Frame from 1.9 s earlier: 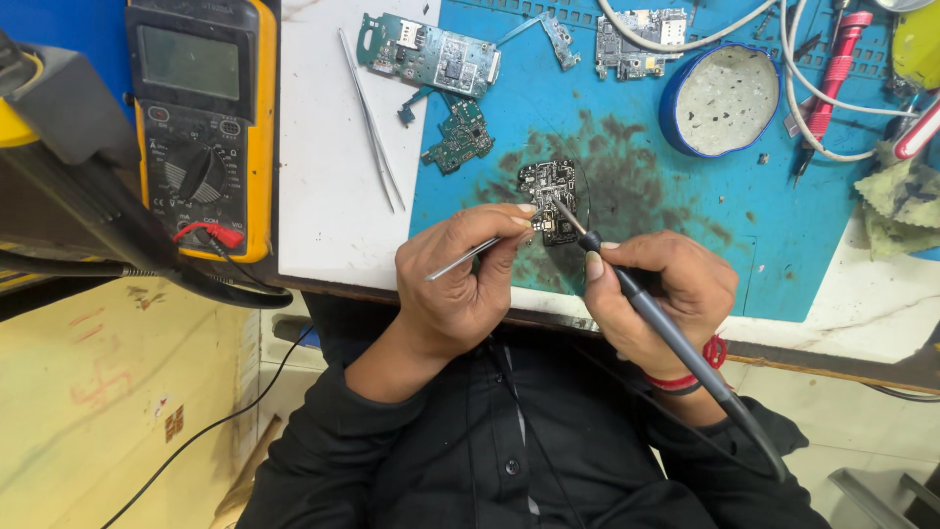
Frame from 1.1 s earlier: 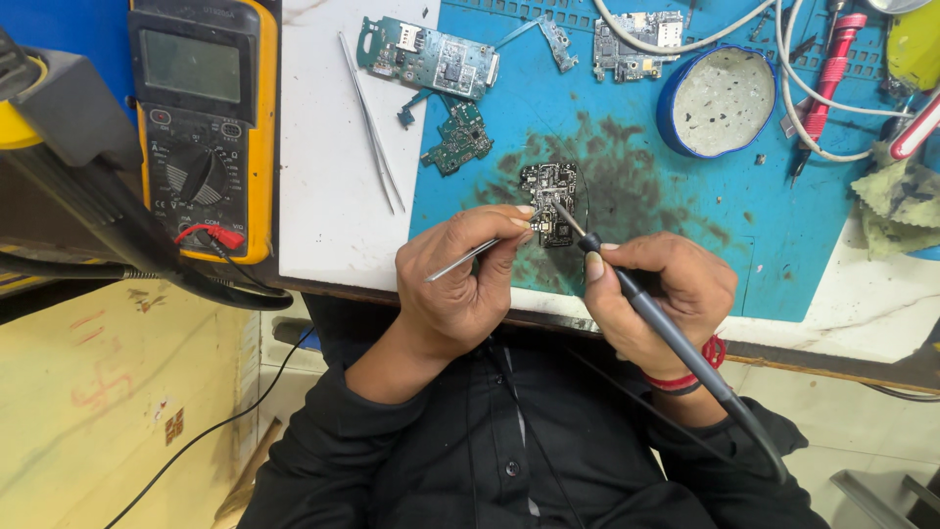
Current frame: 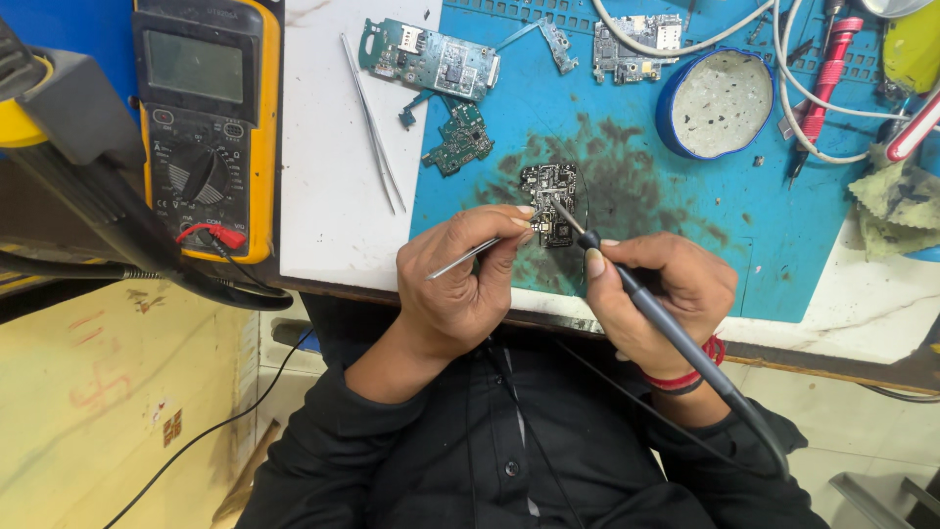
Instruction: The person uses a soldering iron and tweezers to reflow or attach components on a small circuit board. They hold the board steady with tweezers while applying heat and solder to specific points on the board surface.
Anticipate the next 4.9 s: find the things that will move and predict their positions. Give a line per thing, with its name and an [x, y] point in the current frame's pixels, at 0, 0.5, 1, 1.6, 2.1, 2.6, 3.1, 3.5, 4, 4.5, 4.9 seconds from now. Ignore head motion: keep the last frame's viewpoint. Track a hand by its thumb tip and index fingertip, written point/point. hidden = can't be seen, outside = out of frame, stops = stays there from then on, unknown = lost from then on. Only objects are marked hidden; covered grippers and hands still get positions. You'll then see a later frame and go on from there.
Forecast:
grey soldering iron: [664, 323] [687, 337] [694, 341] [694, 335] [689, 341] [717, 353] [720, 349] [712, 350] [717, 345] [749, 337] [689, 377]
metal tweezers: [474, 251] [484, 261] [491, 261] [489, 257] [487, 265] [502, 267] [504, 268] [498, 264] [495, 256] [508, 250] [505, 245]
small black circuit board: [552, 203] [568, 209] [576, 209] [576, 204] [572, 216] [594, 211] [596, 213] [589, 210] [586, 203] [604, 192] [609, 205]
left hand: [527, 227]/[516, 218] [540, 235]/[529, 226] [547, 236]/[536, 227] [547, 232]/[536, 222] [543, 237]/[532, 232] [561, 238]/[550, 232] [563, 238]/[552, 232] [558, 237]/[547, 227] [551, 228]/[543, 222] [567, 221]/[556, 213] [566, 224]/[554, 216]
right hand: [595, 256]/[613, 252] [612, 263]/[632, 260] [619, 265]/[637, 260] [618, 260]/[636, 255] [619, 264]/[638, 266] [640, 266]/[661, 265] [643, 266]/[660, 265] [637, 266]/[658, 265] [640, 260]/[660, 265] [673, 252]/[689, 241] [617, 308]/[642, 264]

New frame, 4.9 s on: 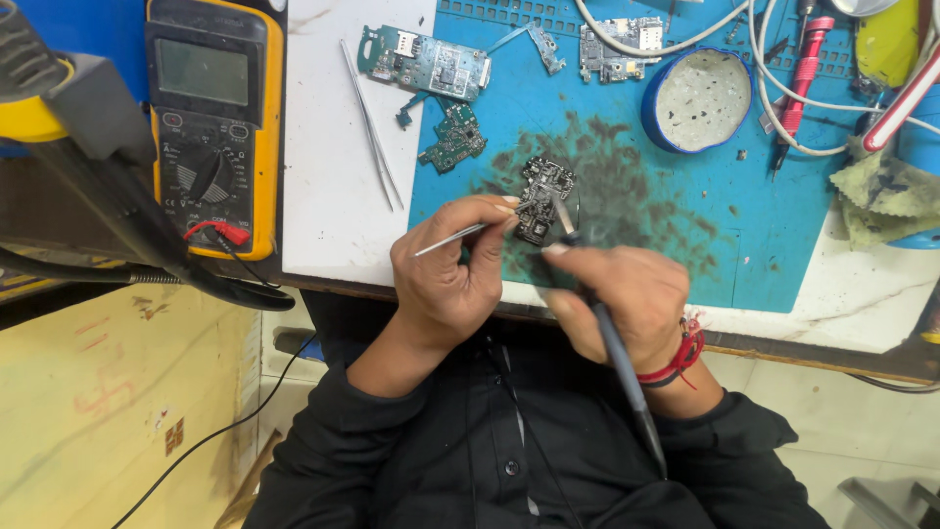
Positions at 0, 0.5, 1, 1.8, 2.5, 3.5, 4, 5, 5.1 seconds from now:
grey soldering iron: [609, 335] [679, 332] [659, 341] [655, 341] [649, 344] [654, 338] [595, 301] [651, 350] [645, 344]
metal tweezers: [463, 234] [472, 244] [468, 259] [472, 265] [470, 267] [472, 265] [461, 251] stops
small black circuit board: [542, 200] [544, 202] [539, 216] stops
left hand: [511, 216]/[499, 210] [523, 225]/[511, 219] [519, 241]/[507, 235] [524, 246]/[510, 241] [520, 249]/[509, 244] [523, 248]/[509, 240] [509, 238]/[500, 232] stops
right hand: [555, 283]/[572, 247] [601, 270]/[610, 255] [584, 277]/[593, 267] [583, 276]/[593, 267] [575, 277]/[587, 267] [579, 274]/[588, 261] [559, 250]/[579, 212] [575, 278]/[584, 263] [575, 278]/[584, 263]

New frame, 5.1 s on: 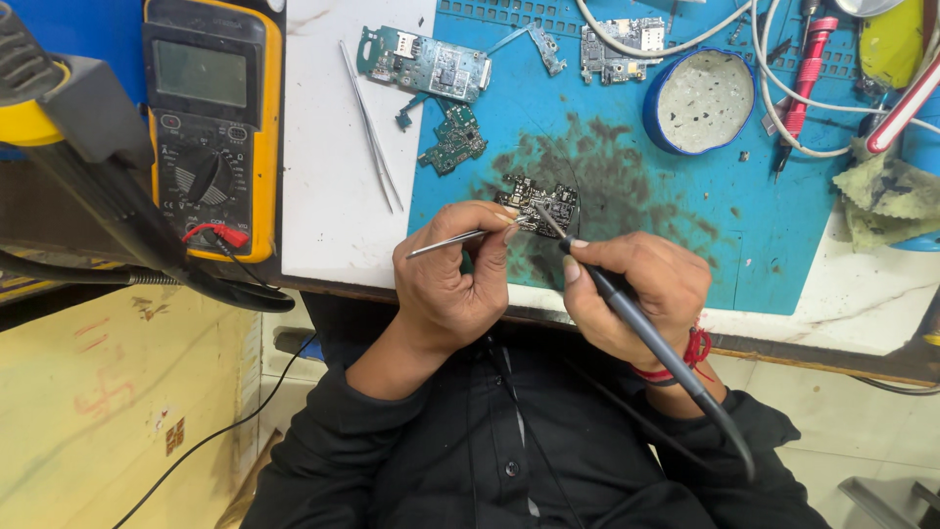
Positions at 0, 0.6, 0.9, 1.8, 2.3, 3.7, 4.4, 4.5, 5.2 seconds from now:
grey soldering iron: [642, 328] [637, 330] [638, 329] [675, 317] [675, 315] [691, 286] stops
right hand: [573, 264]/[582, 247] [567, 265]/[576, 249] [569, 267]/[576, 249] [568, 258]/[591, 241] [570, 259]/[591, 242] [597, 247]/[602, 235] [598, 241]/[602, 231] stops

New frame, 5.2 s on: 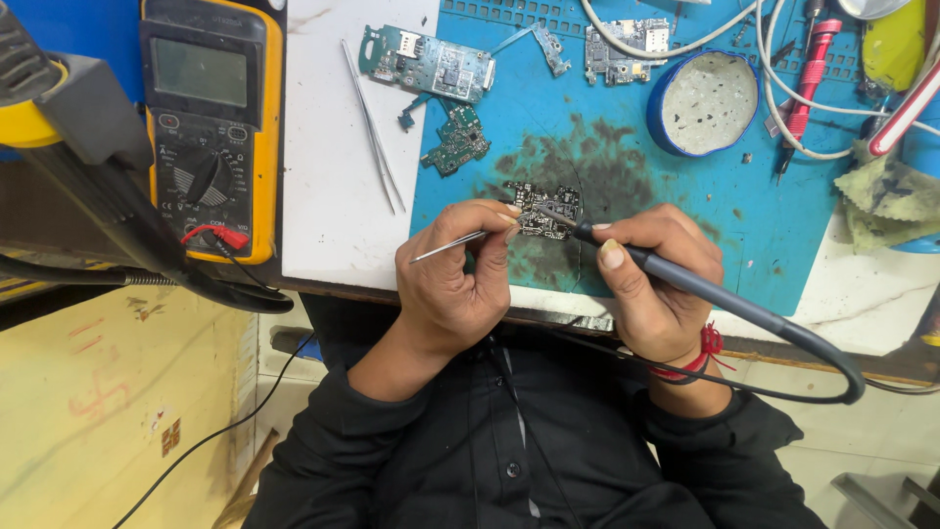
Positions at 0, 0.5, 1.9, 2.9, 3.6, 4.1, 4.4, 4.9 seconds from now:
grey soldering iron: [698, 285] [701, 293] [693, 302] [671, 317] [661, 326] [658, 332] [668, 317] [627, 308]
right hand: [603, 242]/[608, 233] [607, 247]/[609, 235] [604, 252]/[608, 244] [592, 257]/[598, 248] [584, 259]/[592, 252] [581, 263]/[589, 256] [598, 246]/[608, 227] [579, 256]/[617, 216]

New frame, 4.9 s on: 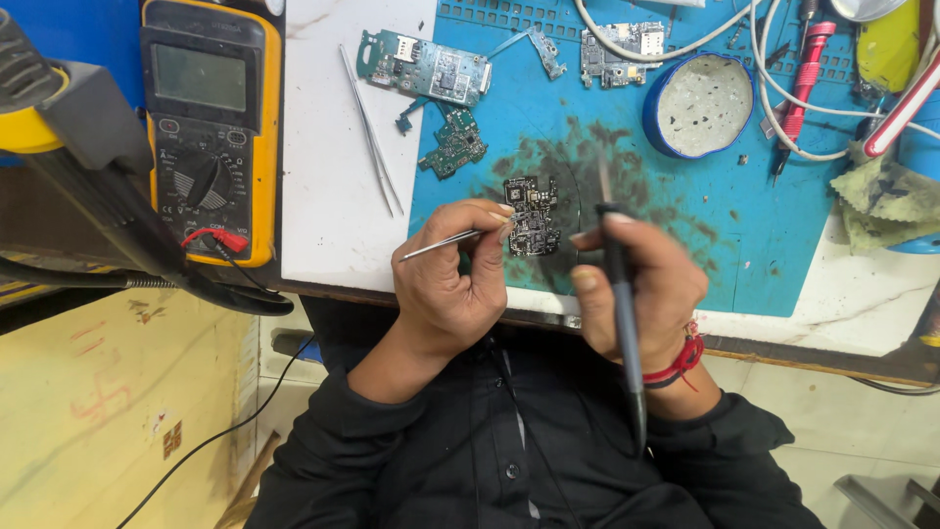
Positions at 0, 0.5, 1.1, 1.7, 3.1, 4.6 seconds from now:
grey soldering iron: [624, 309] [656, 337] [655, 338] [657, 341] [655, 341] [618, 301]
right hand: [577, 258]/[614, 218] [572, 266]/[590, 255] [568, 264]/[584, 256] [572, 268]/[587, 258] [576, 270]/[585, 257] [578, 242]/[579, 221]

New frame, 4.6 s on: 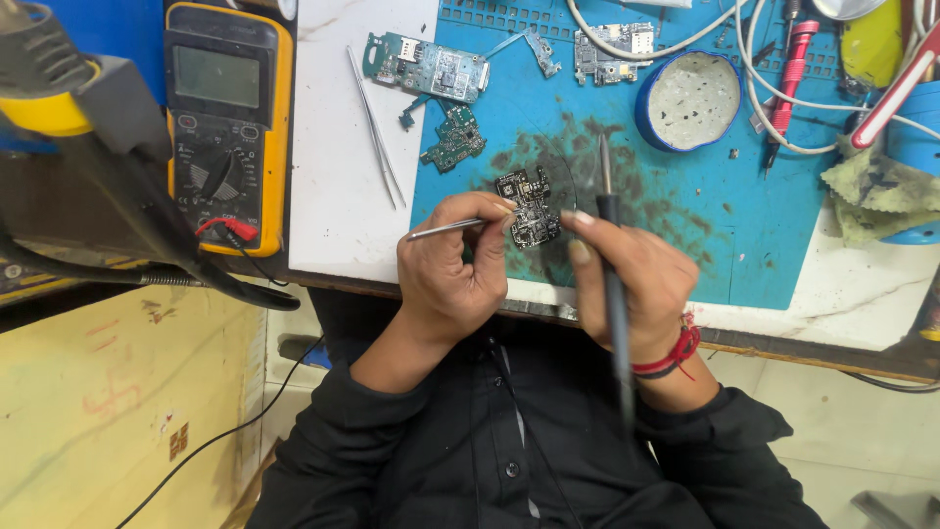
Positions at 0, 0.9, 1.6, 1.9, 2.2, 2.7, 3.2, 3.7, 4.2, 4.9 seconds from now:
grey soldering iron: [615, 294] [686, 319] [680, 320] [683, 321] [684, 321] [673, 321] [668, 319] [663, 318] [659, 317] [573, 256]
metal tweezers: [457, 225] [455, 217] [456, 222] [456, 222] [456, 223] [455, 224] [455, 224] [455, 226] [456, 228] [467, 202]
right hand: [576, 238]/[576, 217] [583, 249]/[597, 244] [577, 250]/[592, 245] [580, 249]/[594, 244] [583, 248]/[593, 244] [575, 246]/[589, 242] [576, 246]/[592, 239] [570, 244]/[589, 237] [567, 246]/[585, 239] [551, 235]/[554, 182]

